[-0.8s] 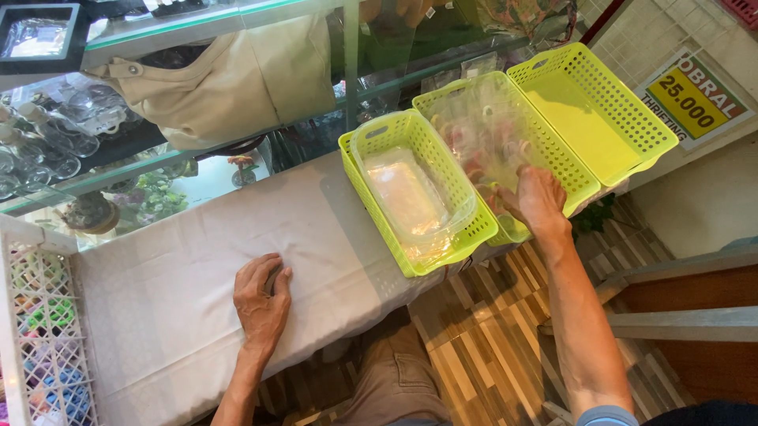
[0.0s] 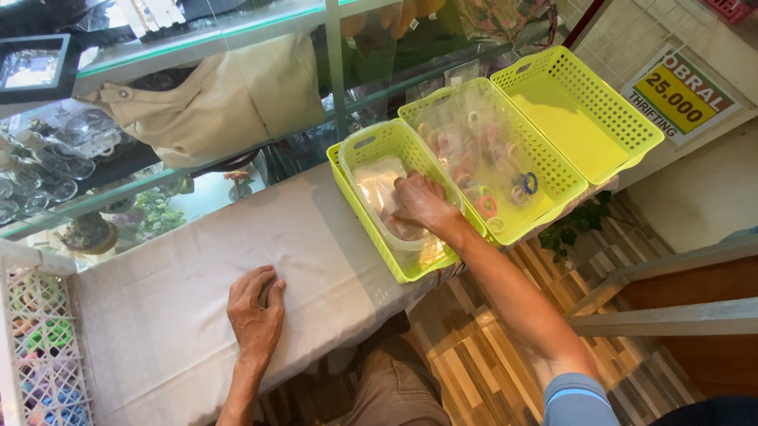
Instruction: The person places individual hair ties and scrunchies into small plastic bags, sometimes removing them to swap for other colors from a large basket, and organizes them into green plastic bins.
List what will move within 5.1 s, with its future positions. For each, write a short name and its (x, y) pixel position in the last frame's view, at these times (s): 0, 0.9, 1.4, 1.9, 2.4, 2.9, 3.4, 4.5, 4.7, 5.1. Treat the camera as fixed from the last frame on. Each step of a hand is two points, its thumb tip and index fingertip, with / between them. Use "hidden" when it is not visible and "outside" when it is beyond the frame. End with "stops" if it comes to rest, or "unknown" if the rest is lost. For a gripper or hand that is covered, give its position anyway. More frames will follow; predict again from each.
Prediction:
small clear plastic bag: hidden (395, 154) (375, 186) (317, 207) (278, 253) (245, 274) (244, 305) (254, 326) stops
left hand: (278, 283)/(273, 274) (277, 281)/(272, 273) (304, 264)/(295, 252) (329, 236)/(319, 218) (257, 267)/(259, 254) (224, 315)/(217, 292) (216, 305)/(209, 291) (235, 302)/(232, 299) (233, 296)/(232, 302) (231, 297)/(229, 294)
right hand: (393, 218)/(403, 197) (397, 173)/(409, 172) (378, 189)/(389, 182) (334, 233)/(334, 217) (279, 264)/(280, 232) (264, 277)/(263, 274) (254, 297)/(258, 284) (238, 299)/(233, 285) (237, 296)/(232, 279) (238, 295)/(243, 288)

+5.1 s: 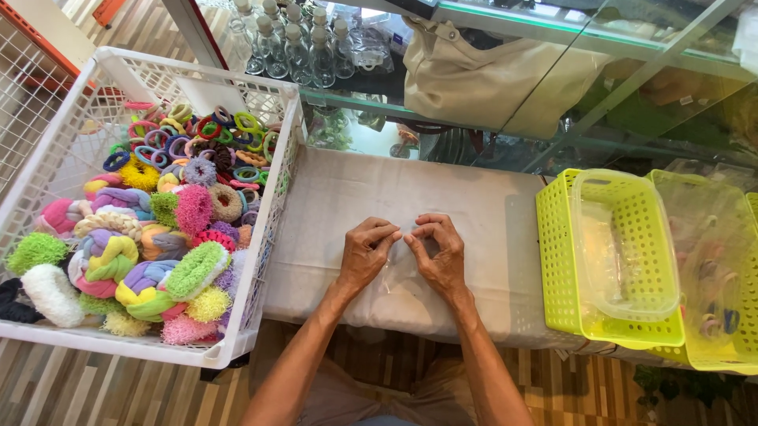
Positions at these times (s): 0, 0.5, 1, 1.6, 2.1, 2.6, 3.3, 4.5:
small clear plastic bag: (399, 263) (401, 264) (401, 267) (403, 264) (399, 255) (398, 247) stops
left hand: (399, 233)/(398, 230) (398, 233)/(392, 235) (397, 235)/(393, 235) (400, 241)/(393, 234) (385, 229)/(382, 219) (377, 240)/(377, 233) (254, 177)/(239, 167) (253, 154)/(237, 154)
right hand: (408, 237)/(416, 234) (406, 240)/(414, 236) (407, 236)/(411, 233) (410, 234)/(412, 230) (406, 239)/(417, 216) (403, 241)/(416, 213) stops

